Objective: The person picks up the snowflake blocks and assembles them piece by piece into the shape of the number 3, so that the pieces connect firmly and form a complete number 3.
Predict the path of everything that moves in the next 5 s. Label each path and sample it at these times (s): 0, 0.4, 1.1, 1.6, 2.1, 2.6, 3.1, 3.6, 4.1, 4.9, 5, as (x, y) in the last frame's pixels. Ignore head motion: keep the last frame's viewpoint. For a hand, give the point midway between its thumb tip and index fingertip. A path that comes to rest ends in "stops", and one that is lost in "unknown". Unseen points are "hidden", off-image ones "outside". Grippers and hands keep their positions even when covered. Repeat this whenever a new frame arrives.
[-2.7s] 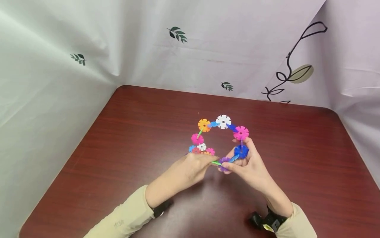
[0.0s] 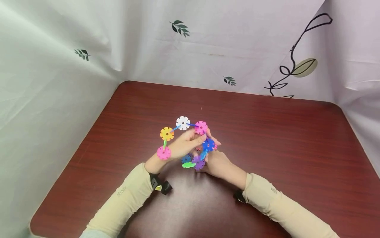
curved multicolored snowflake block chain: (183, 123) (171, 119) (176, 124) (179, 132) (184, 127) (201, 129) (213, 125) (219, 125) (216, 128) (185, 126) (185, 127)
light green snowflake block: (189, 165) (181, 159) (191, 167) (194, 174) (187, 169) (192, 167) (201, 178) (203, 181) (206, 187) (202, 187) (204, 184)
dark green snowflake block: hidden (201, 162) (213, 167) (217, 175) (217, 172) (210, 163) (215, 168) (213, 170) (218, 174) (215, 188) (216, 187)
purple snowflake block: (198, 163) (190, 156) (201, 162) (204, 170) (197, 167) (201, 170) (210, 176) (210, 178) (213, 182) (212, 181) (212, 179)
light blue snowflake block: (204, 155) (195, 148) (205, 152) (209, 161) (203, 159) hidden hidden hidden hidden (220, 174) (220, 173)
left hand: (208, 140) (199, 132) (206, 137) (212, 144) (208, 144) (211, 144) (192, 130) (195, 130) (205, 145) (215, 145) (215, 145)

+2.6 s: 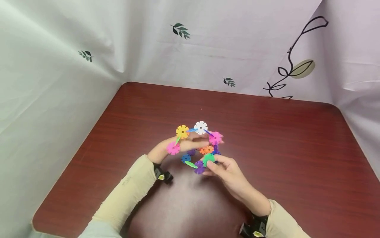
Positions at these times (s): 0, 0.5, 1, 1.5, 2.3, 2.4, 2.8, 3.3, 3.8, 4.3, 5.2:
curved multicolored snowflake block chain: (201, 128) (212, 124) (218, 124) (215, 126) (185, 124) (185, 125) (190, 128) (187, 133) (188, 131) (192, 135) (197, 133)
light green snowflake block: (191, 165) (200, 175) (202, 179) (205, 184) (201, 183) (202, 180) (203, 183) (203, 184) (206, 175) (212, 178) (211, 184)
dark green snowflake block: (208, 160) (214, 165) (212, 167) (217, 171) (214, 184) (215, 183) (212, 184) (210, 183) (213, 177) (213, 181) (215, 188)
purple snowflake block: (200, 167) (209, 174) (209, 175) (212, 179) (210, 177) (211, 175) (209, 177) (208, 178) (212, 171) hidden hidden
light blue snowflake block: hidden hidden hidden hidden (219, 171) (218, 170) (215, 166) (215, 165) (219, 161) (222, 163) (221, 169)
left hand: (210, 142) (192, 128) (195, 128) (204, 143) (214, 143) (213, 143) (218, 151) (217, 151) (220, 150) (223, 152) (224, 157)
right hand: (202, 165) (210, 171) (208, 172) (212, 177) (211, 185) (212, 185) (209, 186) (211, 183) (216, 176) (219, 179) (218, 184)

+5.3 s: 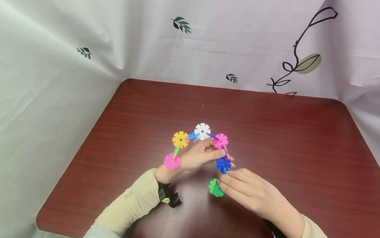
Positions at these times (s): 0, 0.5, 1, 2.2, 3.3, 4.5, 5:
curved multicolored snowflake block chain: (202, 131) (199, 131) (193, 124) (199, 128) (187, 123) (192, 122) (183, 116)
light green snowflake block: (214, 187) (216, 186) (226, 185) (227, 186) (219, 171) (225, 177) (233, 183)
dark green snowflake block: (219, 190) (224, 188) (235, 184) (229, 174) (237, 174) hidden hidden
purple snowflake block: hidden hidden hidden hidden (224, 161) (227, 166) (237, 170)
light blue snowflake block: (226, 171) (229, 167) (233, 165) (230, 162) (221, 152) (229, 156) (221, 146)
left hand: (228, 157) (229, 154) (227, 145) (228, 148) (218, 146) (227, 148) (219, 136)
right hand: (223, 186) (225, 185) (232, 180) (231, 170) (235, 169) (226, 170) (231, 178)

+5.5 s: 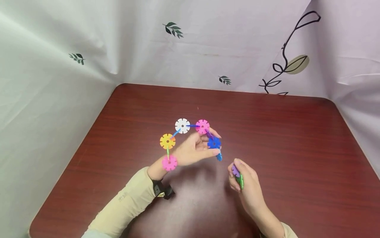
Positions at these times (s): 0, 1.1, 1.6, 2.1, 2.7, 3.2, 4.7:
curved multicolored snowflake block chain: (182, 126) (188, 140) (184, 147) (187, 146) (193, 150) (214, 177) (194, 140)
light green snowflake block: (240, 180) (237, 191) (229, 192) (240, 180) (239, 176) (258, 169) hidden
dark green snowflake block: hidden hidden (243, 183) (242, 180) (241, 174) hidden hidden
purple snowflake block: (236, 171) (232, 182) (238, 181) (234, 179) (235, 174) (252, 166) (239, 165)
light blue snowflake block: (219, 155) (226, 170) (226, 164) (222, 164) (225, 160) (238, 158) (227, 154)
left hand: (218, 147) (224, 154) (220, 146) (222, 151) (226, 150) (237, 177) (227, 140)
right hand: (231, 170) (223, 173) (228, 173) (223, 171) (225, 166) (243, 150) (231, 156)

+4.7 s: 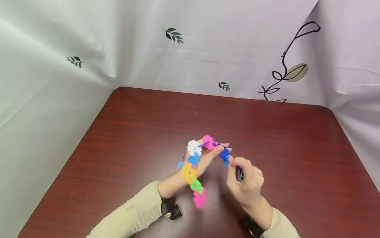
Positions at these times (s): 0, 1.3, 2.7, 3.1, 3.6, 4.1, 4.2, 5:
curved multicolored snowflake block chain: (194, 148) (185, 135) (181, 141) (179, 144) (182, 148) (184, 152) stops
light green snowflake block: hidden (228, 187) (211, 186) (212, 186) hidden hidden hidden (213, 185)
dark green snowflake block: hidden (237, 179) (219, 173) (220, 172) (221, 169) (224, 172) (224, 172) (225, 175)
purple snowflake block: (239, 173) (230, 174) hidden hidden hidden hidden hidden (216, 177)
light blue snowflake block: (226, 162) (216, 163) (219, 160) (219, 160) (221, 160) (223, 162) stops
left hand: (227, 149) (218, 155) (218, 152) (218, 154) (221, 154) (225, 158) stops
right hand: (231, 163) (217, 176) (211, 183) (213, 180) (213, 176) (214, 177) (214, 177) (216, 183)

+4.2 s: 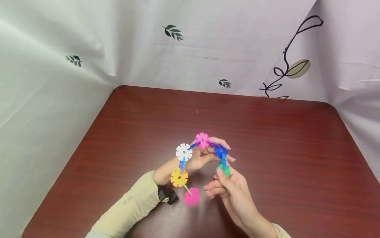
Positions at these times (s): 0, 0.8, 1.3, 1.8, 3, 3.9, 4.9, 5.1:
curved multicolored snowflake block chain: (184, 152) (182, 152) (179, 144) (197, 124) (176, 132) (178, 130) (170, 130) (169, 133)
light green snowflake block: hidden (213, 183) (213, 181) (212, 179) (209, 171) (208, 171) (209, 168) (209, 165)
dark green snowflake block: (224, 171) (225, 174) (208, 179) (202, 169) (211, 158) (210, 160) (212, 152) (213, 153)
purple snowflake block: hidden (216, 176) hidden hidden (205, 183) (202, 181) (203, 179) (202, 176)
light blue snowflake block: (223, 161) (224, 163) (212, 169) (210, 163) (214, 149) (214, 150) (213, 142) (214, 143)
left hand: (225, 157) (224, 157) (216, 162) (213, 146) (215, 144) (216, 143) (211, 135) (214, 139)
right hand: (214, 176) (216, 181) (215, 184) (208, 182) (204, 181) (201, 178) (203, 180) (203, 175)

